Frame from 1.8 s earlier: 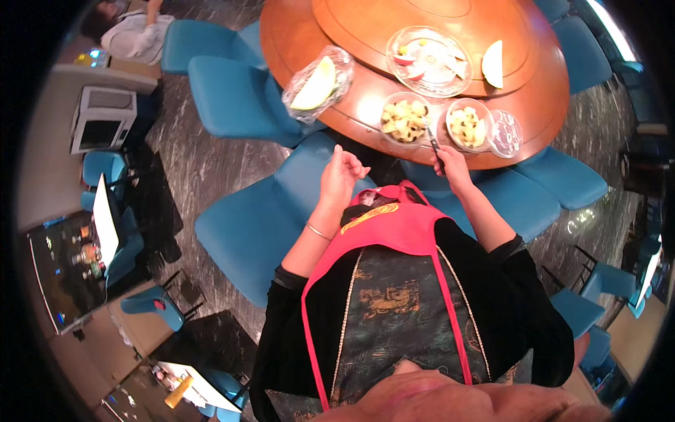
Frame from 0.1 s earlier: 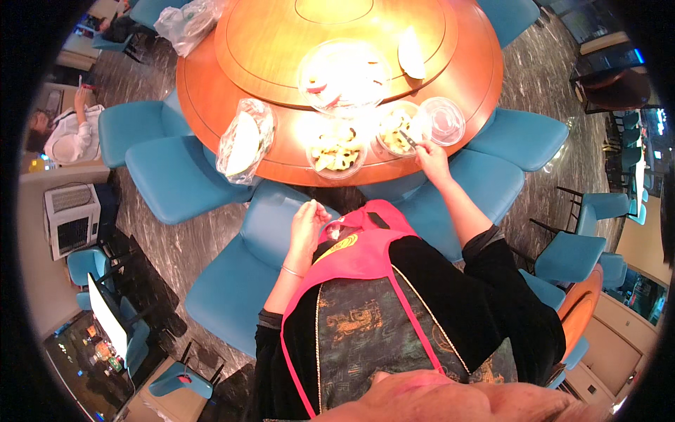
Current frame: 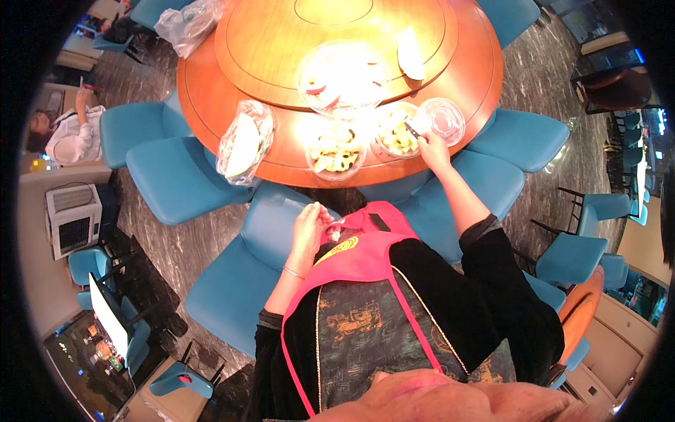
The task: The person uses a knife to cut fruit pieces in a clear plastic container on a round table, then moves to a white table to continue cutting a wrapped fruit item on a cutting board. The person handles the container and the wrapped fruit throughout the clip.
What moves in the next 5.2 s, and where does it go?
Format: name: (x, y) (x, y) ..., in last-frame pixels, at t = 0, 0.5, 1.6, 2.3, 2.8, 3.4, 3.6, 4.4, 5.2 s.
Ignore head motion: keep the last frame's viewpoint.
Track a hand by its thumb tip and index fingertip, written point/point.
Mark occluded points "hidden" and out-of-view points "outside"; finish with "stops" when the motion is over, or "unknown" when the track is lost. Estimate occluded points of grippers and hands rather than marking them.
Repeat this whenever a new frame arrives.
small black-handled knife: (410, 130) (420, 138) (341, 159) (345, 169) (354, 162) (346, 174) (342, 177) (361, 142) (385, 151)
left hand: (316, 203)/(323, 210) (318, 204)/(324, 210) (318, 209)/(324, 215) (313, 209)/(319, 216) (320, 188)/(323, 186) (324, 178)/(326, 179) stops
right hand: (420, 138)/(420, 139) (428, 145)/(427, 150) (357, 158)/(363, 158) (354, 163)/(359, 167) (366, 160)/(367, 162) (356, 173)/(361, 174) (352, 176)/(357, 179) (373, 148)/(380, 148) (393, 155)/(387, 157)

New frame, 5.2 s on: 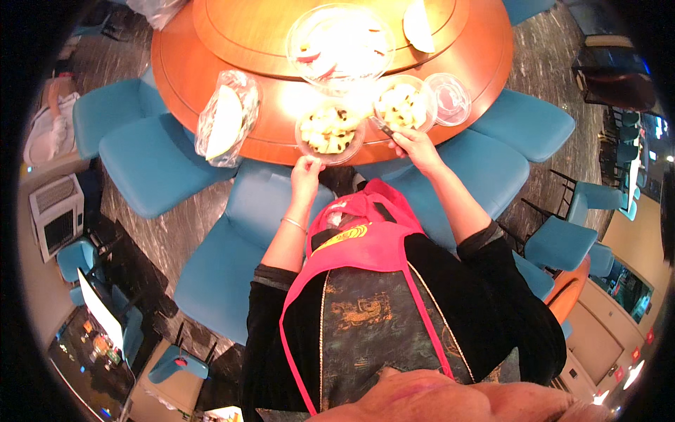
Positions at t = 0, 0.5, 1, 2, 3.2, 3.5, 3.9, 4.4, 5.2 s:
small black-handled knife: (385, 129) (417, 116) (420, 128) (370, 138) (347, 144) (350, 139) (348, 145) (341, 129) (337, 129)
right hand: (394, 134)/(387, 135) (422, 122)/(425, 119) (427, 134)/(431, 142) (387, 154)/(388, 157) (361, 152)/(364, 147) (354, 147)/(355, 140) (364, 148)/(361, 141) (357, 134)/(356, 130) (351, 134)/(355, 131)

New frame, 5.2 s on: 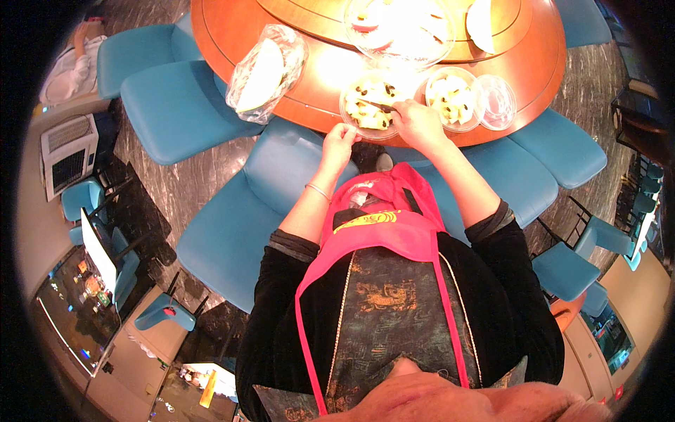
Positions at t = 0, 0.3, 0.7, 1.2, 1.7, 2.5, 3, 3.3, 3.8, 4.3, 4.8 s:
small black-handled knife: (381, 107) (389, 102) (394, 102) (383, 106) (401, 113) (406, 111) (456, 135) (466, 140) (430, 142) (404, 128) (419, 114)
left hand: (354, 127)/(357, 132) (354, 127)/(357, 132) (355, 128)/(357, 132) (352, 129)/(355, 132) (350, 130)/(353, 132) (355, 130)/(359, 134) (355, 130)/(358, 135) (352, 129)/(356, 134) (370, 135)/(376, 139) (366, 133)/(370, 137) (367, 133)/(370, 137)
right hand: (395, 114)/(399, 113) (404, 112)/(410, 113) (407, 110)/(413, 110) (396, 115)/(393, 110) (410, 119)/(407, 116) (416, 122)/(414, 121) (465, 149)/(461, 148) (477, 151)/(476, 154) (440, 153)/(440, 146) (412, 138)/(415, 132) (430, 129)/(434, 127)

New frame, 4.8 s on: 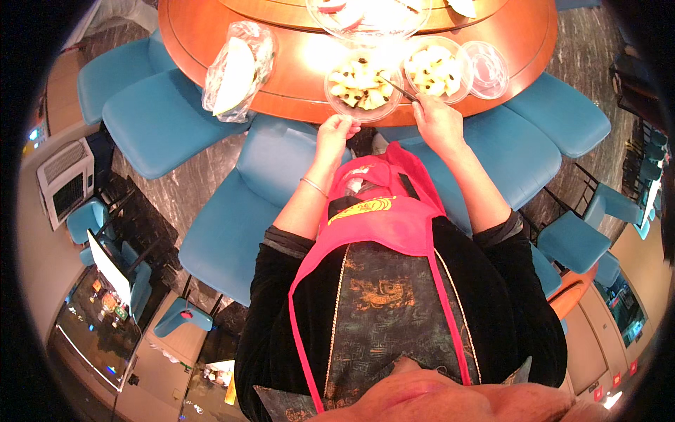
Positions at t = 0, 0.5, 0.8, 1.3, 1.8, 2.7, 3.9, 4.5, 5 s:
small black-handled knife: (401, 91) (393, 108) (388, 101) (377, 93) (386, 85) (523, 108) (519, 94) (474, 68) (466, 61)
clear round plastic lid: (485, 70) (485, 70) (485, 70) (485, 70) (485, 70) (485, 70) (481, 70) (434, 69) (433, 66)
left hand: (349, 116)/(354, 121) (349, 117)/(354, 120) (349, 116)/(355, 120) (348, 115)/(353, 119) (347, 113)/(350, 116) (356, 132)/(363, 138) (382, 146)/(385, 149) (410, 101)/(413, 109) (403, 84)/(414, 97)
right hand: (415, 106)/(419, 103) (409, 117)/(408, 109) (405, 110)/(398, 97) (392, 105)/(399, 104) (397, 98)/(404, 93) (503, 101)/(497, 108) (498, 89)/(502, 94) (462, 76)/(464, 77) (459, 67)/(457, 70)

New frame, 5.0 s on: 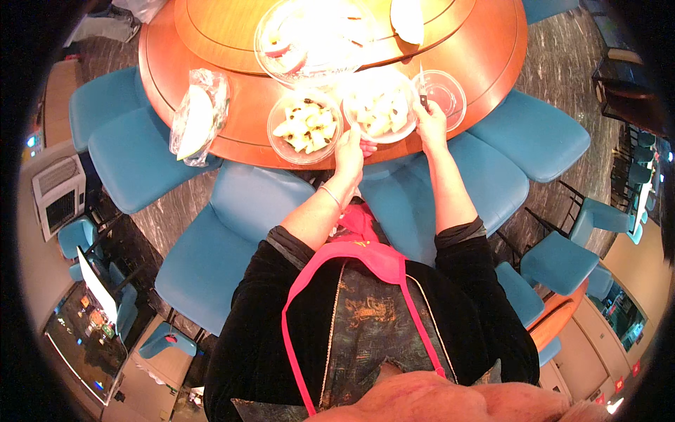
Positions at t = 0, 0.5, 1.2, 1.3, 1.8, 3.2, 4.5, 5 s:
small black-handled knife: (423, 93) (429, 91) (423, 82) (427, 84) hidden (495, 120) (361, 105) (348, 103)
clear plastic container of cut fruit: (305, 127) (305, 127) (305, 127) (305, 127) (305, 127) (305, 127) (314, 128) (306, 140)
clear plastic container of cut fruit: (381, 108) (389, 111) (390, 109) (392, 114) (457, 93) outside stops
clear round plastic lid: (381, 104) (390, 108) (392, 105) (393, 109) (458, 90) outside stops
clear round plastic lid: (439, 100) (439, 100) (439, 100) (439, 100) hidden (441, 93) (316, 127) (306, 138)
left hand: (354, 125)/(368, 136) (390, 120)/(378, 99) (398, 121)/(379, 88) (396, 119)/(382, 94) (379, 168)/(370, 133) (307, 182)/(311, 173) (282, 134)/(273, 115) (293, 162)/(288, 154)
right hand: (414, 100)/(413, 103) (415, 99)/(419, 97) (410, 85)/(412, 85) (409, 94)/(410, 90) (492, 90)/(487, 89) (473, 122)/(472, 121) (346, 108)/(345, 111) (336, 114)/(340, 116)

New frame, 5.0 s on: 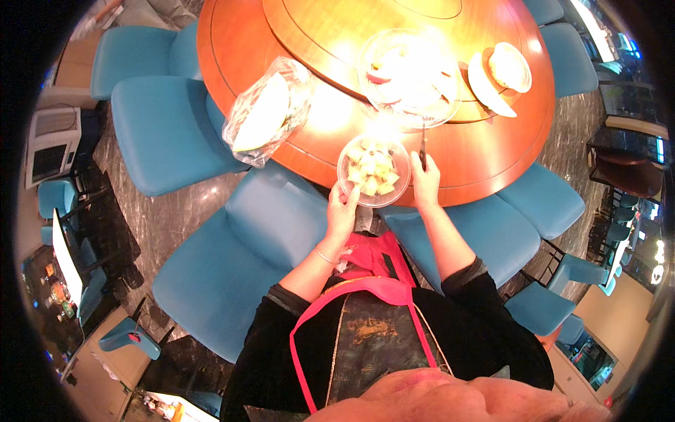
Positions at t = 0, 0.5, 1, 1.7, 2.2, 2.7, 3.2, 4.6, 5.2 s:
small black-handled knife: (423, 149) (413, 147) (421, 156) (485, 174) (514, 114) (524, 116) (295, 74) (344, 140) (207, 331)
clear plastic container of cut fruit: (373, 171) (370, 176) (363, 178) (319, 17) stops
clear round plastic lid: (373, 169) (370, 174) (364, 174) (320, 14) stops
pale melon wedge: (485, 87) (485, 87) (485, 87) (485, 87) (480, 87) (475, 102) (262, 109) (291, 192) (241, 351)
plastic-wrapped bowl with melon wedge: (267, 112) (267, 112) (267, 112) (267, 112) (263, 115) (264, 112) (271, 122) (318, 188) (254, 334)
left hand: (356, 188)/(347, 179) (345, 187)/(352, 188) (339, 182)/(345, 172) (312, 22)/(312, 26) (252, 164)/(231, 159) (245, 135)/(243, 135) (246, 150)/(236, 144) (267, 215)/(259, 200) (250, 378)/(242, 365)
right hand: (411, 155)/(410, 157) (401, 151)/(396, 158) (411, 165)/(402, 171) (471, 174)/(463, 177) (501, 102)/(496, 103) (506, 113)/(500, 113) (280, 88)/(288, 79) (321, 167)/(331, 139) (234, 347)/(225, 331)

